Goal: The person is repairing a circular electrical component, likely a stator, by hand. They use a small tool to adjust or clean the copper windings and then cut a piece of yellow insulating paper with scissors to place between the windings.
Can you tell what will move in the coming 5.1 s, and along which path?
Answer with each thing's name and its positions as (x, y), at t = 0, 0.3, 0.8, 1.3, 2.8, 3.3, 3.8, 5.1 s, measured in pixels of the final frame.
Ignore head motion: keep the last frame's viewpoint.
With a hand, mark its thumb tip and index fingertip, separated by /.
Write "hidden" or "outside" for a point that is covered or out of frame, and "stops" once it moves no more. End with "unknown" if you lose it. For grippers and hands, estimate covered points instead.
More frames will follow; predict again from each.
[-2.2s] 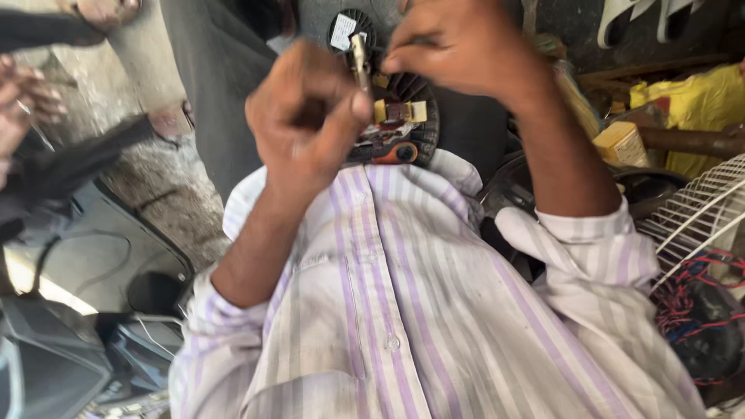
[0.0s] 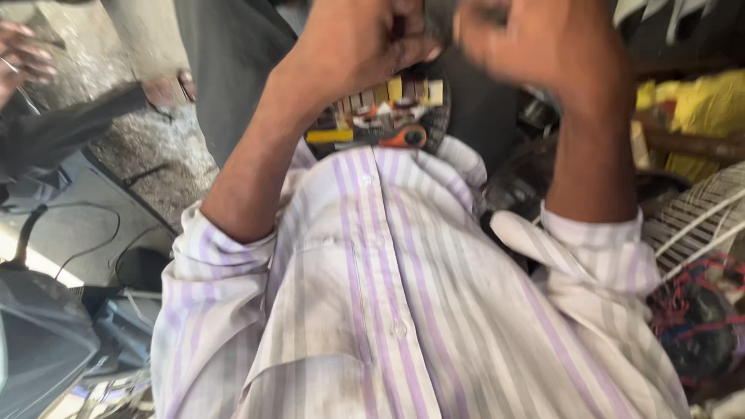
left hand: (439, 45)/(414, 38) (392, 133)/(397, 126) (423, 57)/(429, 45) (454, 60)/(437, 44) (405, 120)/(392, 122) (416, 72)/(414, 58) (435, 59)/(420, 53) (429, 61)/(407, 51)
right hand: (443, 55)/(451, 44) (422, 156)/(432, 149) (444, 155)/(450, 150) (468, 23)/(486, 29) (439, 143)/(445, 134) (439, 149)/(440, 139) (450, 65)/(459, 55) (455, 26)/(463, 21)

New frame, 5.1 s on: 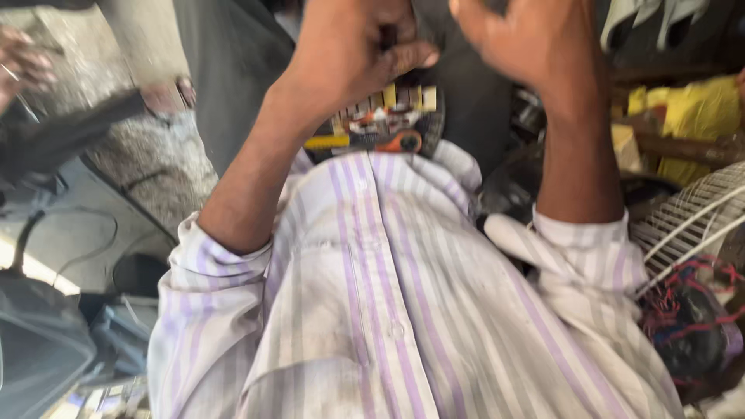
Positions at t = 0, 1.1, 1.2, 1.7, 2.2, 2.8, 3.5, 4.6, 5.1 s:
motor stator with copper windings and metal shaft: (383, 105) (383, 120) (381, 127) (370, 120) (381, 103) (397, 95) (386, 95) (401, 106) (402, 101)
left hand: (418, 66)/(396, 57) (362, 128)/(336, 68) (357, 129)/(332, 73) (346, 104)/(341, 66) (366, 78)/(376, 46) (380, 132)/(359, 66) (372, 122)/(352, 59) (372, 123)/(387, 84) (413, 48)/(396, 32)
right hand: (442, 32)/(450, 27) (456, 35)/(409, 38) (436, 81)/(384, 69) (410, 61)/(368, 62) (431, 40)/(393, 48) (432, 117)/(418, 70) (408, 120)/(401, 78) (424, 81)/(414, 84) (446, 31)/(447, 21)

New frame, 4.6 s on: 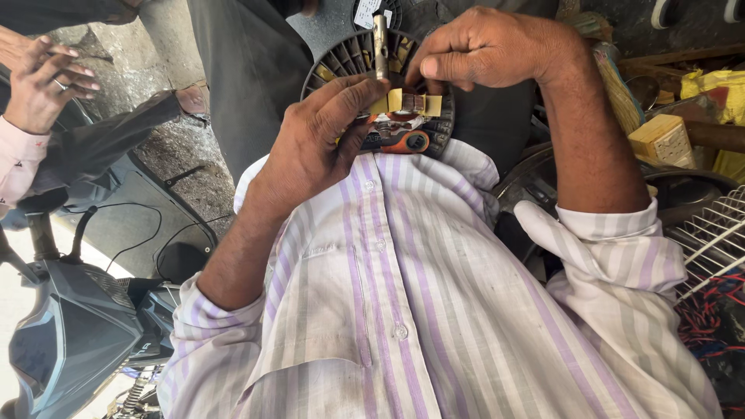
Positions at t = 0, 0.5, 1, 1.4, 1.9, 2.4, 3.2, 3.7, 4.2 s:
thin copper wire: hidden hidden hidden (452, 32) hidden hidden hidden (453, 64) (496, 15)
left hand: (370, 121)/(381, 80) (410, 38)/(390, 21) (398, 97)/(395, 93) (414, 69)/(421, 55) (402, 42)/(398, 33) (436, 67)/(413, 53) (387, 124)/(381, 122) (450, 90)/(434, 50) (407, 34)/(389, 22)
right hand: (427, 72)/(419, 74) (449, 14)/(451, 3) (427, 199)/(432, 202) (467, 41)/(473, 40) (419, 187)/(428, 184) (442, 73)/(452, 69) (413, 174)/(429, 168) (495, 54)/(500, 52) outside

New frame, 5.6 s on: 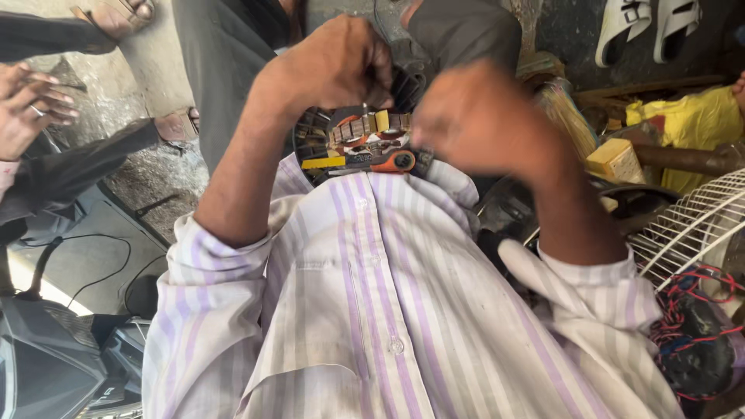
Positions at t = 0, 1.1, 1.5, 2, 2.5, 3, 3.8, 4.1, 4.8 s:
left hand: (411, 90)/(399, 72) (404, 102)/(385, 98) (400, 172)/(392, 158) (391, 81)/(386, 67) (390, 110)/(368, 89) (413, 94)/(394, 82) (410, 97)/(405, 87) (383, 119)/(368, 124) (394, 83)/(382, 84)
right hand: (410, 135)/(414, 130) (418, 61)/(415, 54) (420, 116)/(418, 106) (413, 202)/(428, 200) (416, 118)/(419, 115) (423, 52)/(426, 47) (411, 183)/(420, 173) (393, 84)/(400, 71) (409, 89)/(418, 80)

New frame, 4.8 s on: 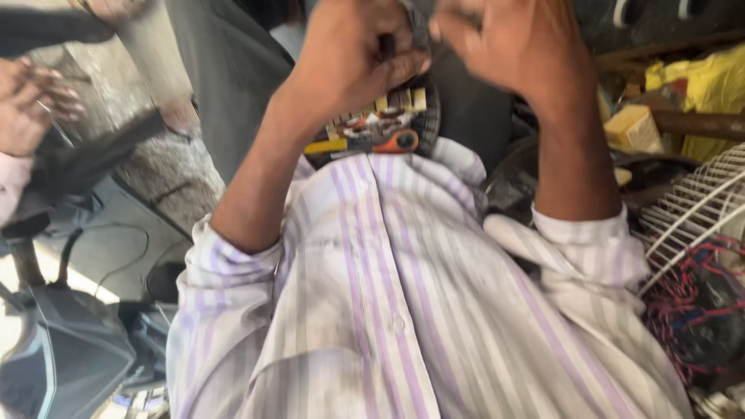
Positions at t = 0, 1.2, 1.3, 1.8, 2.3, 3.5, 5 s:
left hand: (410, 65)/(398, 66) (419, 78)/(402, 70) (423, 70)/(402, 55) (415, 67)/(394, 61) (400, 67)/(385, 63) (416, 50)/(395, 46) (382, 165)/(377, 157)
right hand: (426, 71)/(435, 62) (425, 61)/(429, 56) (429, 156)/(433, 154) (428, 69)/(445, 59) (424, 41)/(432, 31) (442, 2)/(476, 18) (401, 103)/(401, 94)

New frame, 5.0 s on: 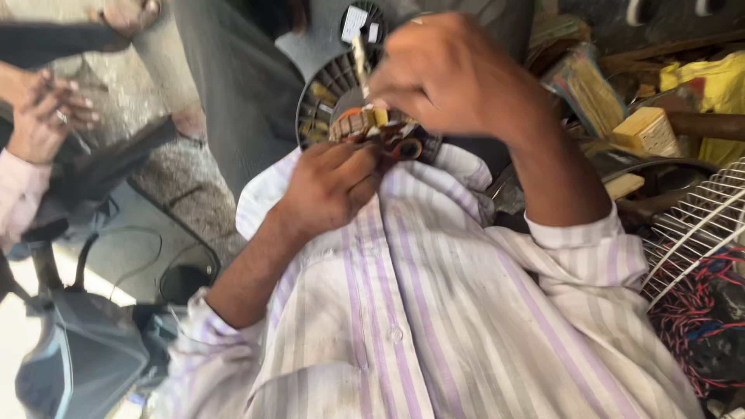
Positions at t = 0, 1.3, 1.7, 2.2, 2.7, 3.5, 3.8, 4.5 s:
left hand: (375, 171)/(369, 163) (388, 97)/(369, 91) (377, 179)/(377, 167) (385, 113)/(373, 103) (407, 101)/(387, 58) (373, 81)/(375, 68) (372, 65)/(375, 54) (379, 98)/(360, 81)
right hand: (391, 108)/(390, 98) (382, 54)/(385, 40) (391, 123)/(399, 120) (403, 187)/(399, 178) (429, 78)/(435, 67) (405, 124)/(410, 119) (411, 213)/(412, 210) (392, 109)/(396, 104)

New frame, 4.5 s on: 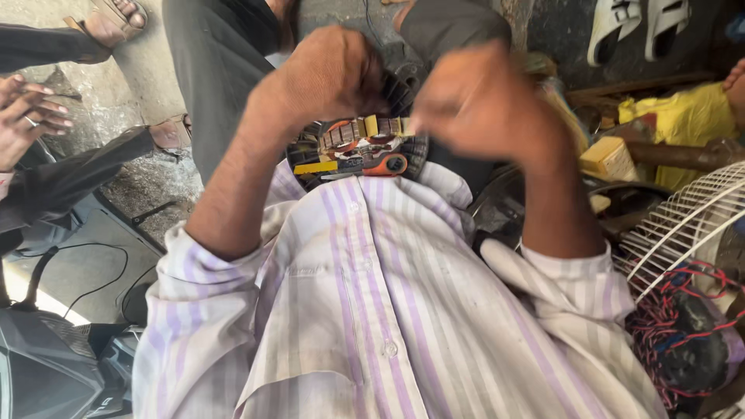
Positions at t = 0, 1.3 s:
left hand: (389, 110)/(371, 93) (391, 108)/(387, 89)
right hand: (404, 122)/(408, 116) (412, 167)/(412, 159)

